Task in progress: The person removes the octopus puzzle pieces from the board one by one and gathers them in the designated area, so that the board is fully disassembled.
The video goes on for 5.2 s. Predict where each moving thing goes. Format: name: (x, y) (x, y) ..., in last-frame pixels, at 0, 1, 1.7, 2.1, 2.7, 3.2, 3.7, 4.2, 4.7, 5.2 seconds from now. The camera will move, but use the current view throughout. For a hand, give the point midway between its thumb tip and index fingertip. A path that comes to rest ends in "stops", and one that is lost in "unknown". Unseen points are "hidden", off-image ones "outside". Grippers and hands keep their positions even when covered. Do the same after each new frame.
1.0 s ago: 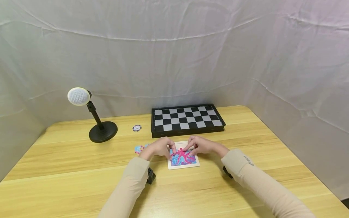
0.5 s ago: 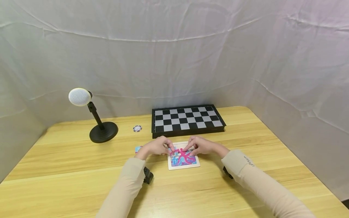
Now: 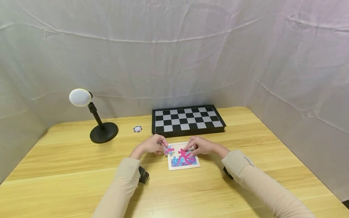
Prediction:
blue puzzle piece with pink stripe: (169, 151) (150, 155) (140, 160) stops
left hand: (167, 149) (149, 151) (139, 156) (139, 157) (140, 154) (149, 150) (161, 148) (173, 148) (179, 150) (180, 152)

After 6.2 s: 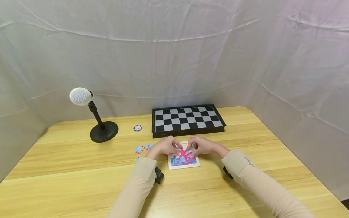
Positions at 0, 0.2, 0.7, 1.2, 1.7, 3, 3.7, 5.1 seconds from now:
pink octopus body puzzle piece: (183, 153) (183, 153) (183, 152) (183, 151) (182, 151) (172, 150) (158, 152) (150, 158)
left hand: (181, 151) (182, 150) (182, 148) (182, 149) (182, 148) (172, 146) (157, 147) (150, 154)

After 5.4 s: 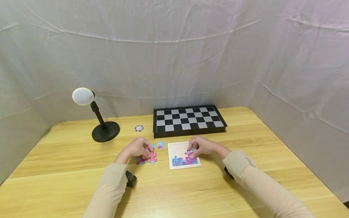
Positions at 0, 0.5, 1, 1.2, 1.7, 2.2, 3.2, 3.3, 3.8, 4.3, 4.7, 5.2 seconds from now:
left hand: (152, 154) (152, 153) (155, 150) (153, 150) (150, 152) (154, 149) (178, 150) (180, 150) (187, 151) stops

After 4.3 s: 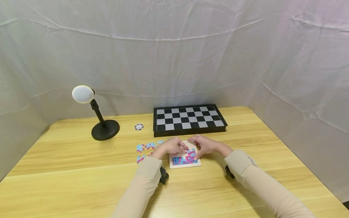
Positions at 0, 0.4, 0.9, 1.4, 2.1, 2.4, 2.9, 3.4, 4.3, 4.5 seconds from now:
blue puzzle piece with curved pink tentacle: (191, 152) (191, 152) (191, 152) (192, 151) (190, 151) (187, 151) (177, 150) (167, 151) (163, 155) (163, 156)
left hand: (187, 151) (187, 151) (188, 149) (189, 149) (188, 148) (184, 148) (176, 147) (165, 148) (160, 154) (161, 153)

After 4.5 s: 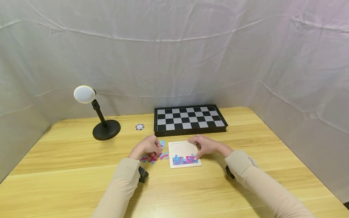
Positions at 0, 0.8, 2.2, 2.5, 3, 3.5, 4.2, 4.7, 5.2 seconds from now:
blue and purple corner puzzle piece: (177, 160) (177, 160) (177, 160) (177, 160) (177, 160) (176, 159) (168, 159) (158, 160) (149, 163)
left hand: (161, 153) (172, 153) (176, 156) (176, 155) (177, 154) (177, 153) (169, 153) (159, 154) (150, 157)

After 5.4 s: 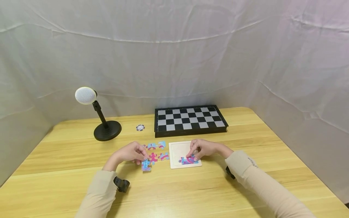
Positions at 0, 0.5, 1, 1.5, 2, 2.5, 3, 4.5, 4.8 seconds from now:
left hand: (148, 159) (143, 164) (143, 163) (151, 158) (161, 156) (171, 155) (179, 156) (182, 158) (182, 158)

